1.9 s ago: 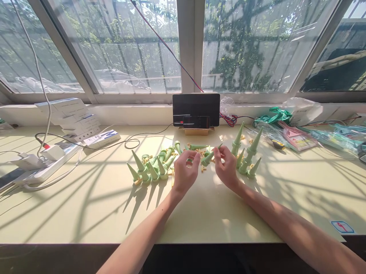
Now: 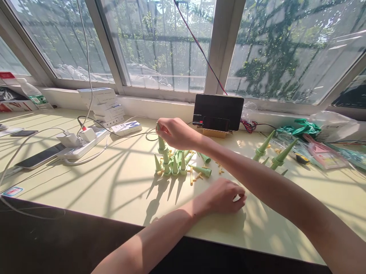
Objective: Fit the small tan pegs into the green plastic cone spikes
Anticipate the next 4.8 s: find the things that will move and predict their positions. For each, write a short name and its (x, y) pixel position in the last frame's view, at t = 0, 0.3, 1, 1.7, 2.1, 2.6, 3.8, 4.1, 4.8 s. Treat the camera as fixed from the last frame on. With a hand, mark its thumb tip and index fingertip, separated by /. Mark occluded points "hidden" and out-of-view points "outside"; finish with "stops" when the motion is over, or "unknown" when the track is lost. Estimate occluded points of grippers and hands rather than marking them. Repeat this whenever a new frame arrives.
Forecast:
left hand: (242, 198)/(237, 203) (242, 198)/(237, 204) (242, 198)/(236, 204) (242, 199)/(234, 204) (242, 199)/(236, 204) (242, 199)/(235, 204) (219, 159)/(221, 163) (211, 158)/(211, 161) (213, 167)/(211, 169)
right hand: (158, 131)/(164, 136) (158, 131)/(162, 136) (156, 124)/(162, 130) (159, 128)/(164, 132) (158, 135)/(162, 140) (160, 132)/(166, 133) (228, 160)/(228, 167) (229, 160)/(227, 157) (228, 161)/(227, 162)

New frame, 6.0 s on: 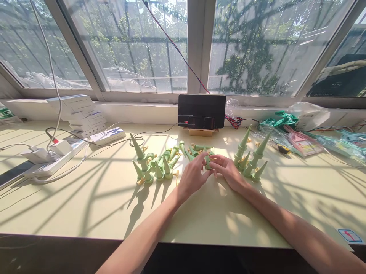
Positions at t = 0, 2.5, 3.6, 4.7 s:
green plastic cone spike: (208, 162) (217, 157) (203, 153) (199, 153)
left hand: (212, 169)/(210, 156) (218, 173)/(217, 159) (206, 167)/(204, 156) (204, 166)/(202, 156)
right hand: (210, 163)/(209, 158) (206, 179)/(207, 184) (206, 179)/(202, 184) (207, 167)/(203, 170)

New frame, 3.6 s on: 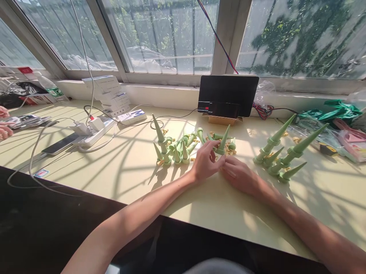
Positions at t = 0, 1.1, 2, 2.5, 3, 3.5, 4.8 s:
small tan peg: hidden hidden (225, 152) (231, 147) (229, 148) (227, 150) (225, 154)
right hand: (222, 168)/(217, 173) (225, 156)/(220, 158) (228, 154)/(223, 152) (236, 149)/(233, 148) (231, 151)/(229, 151) (231, 151)/(228, 151) (228, 152)/(227, 153)

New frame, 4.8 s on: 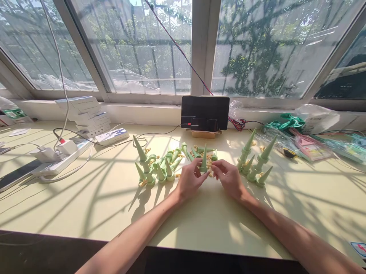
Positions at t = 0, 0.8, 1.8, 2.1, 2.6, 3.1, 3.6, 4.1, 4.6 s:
right hand: (212, 165)/(211, 167) (211, 165)/(211, 170) (210, 167)/(209, 171) (210, 167)/(210, 173) (209, 168)/(215, 178) (209, 168)/(214, 179) (209, 167)/(215, 179) (209, 168)/(216, 179) (209, 168)/(210, 176)

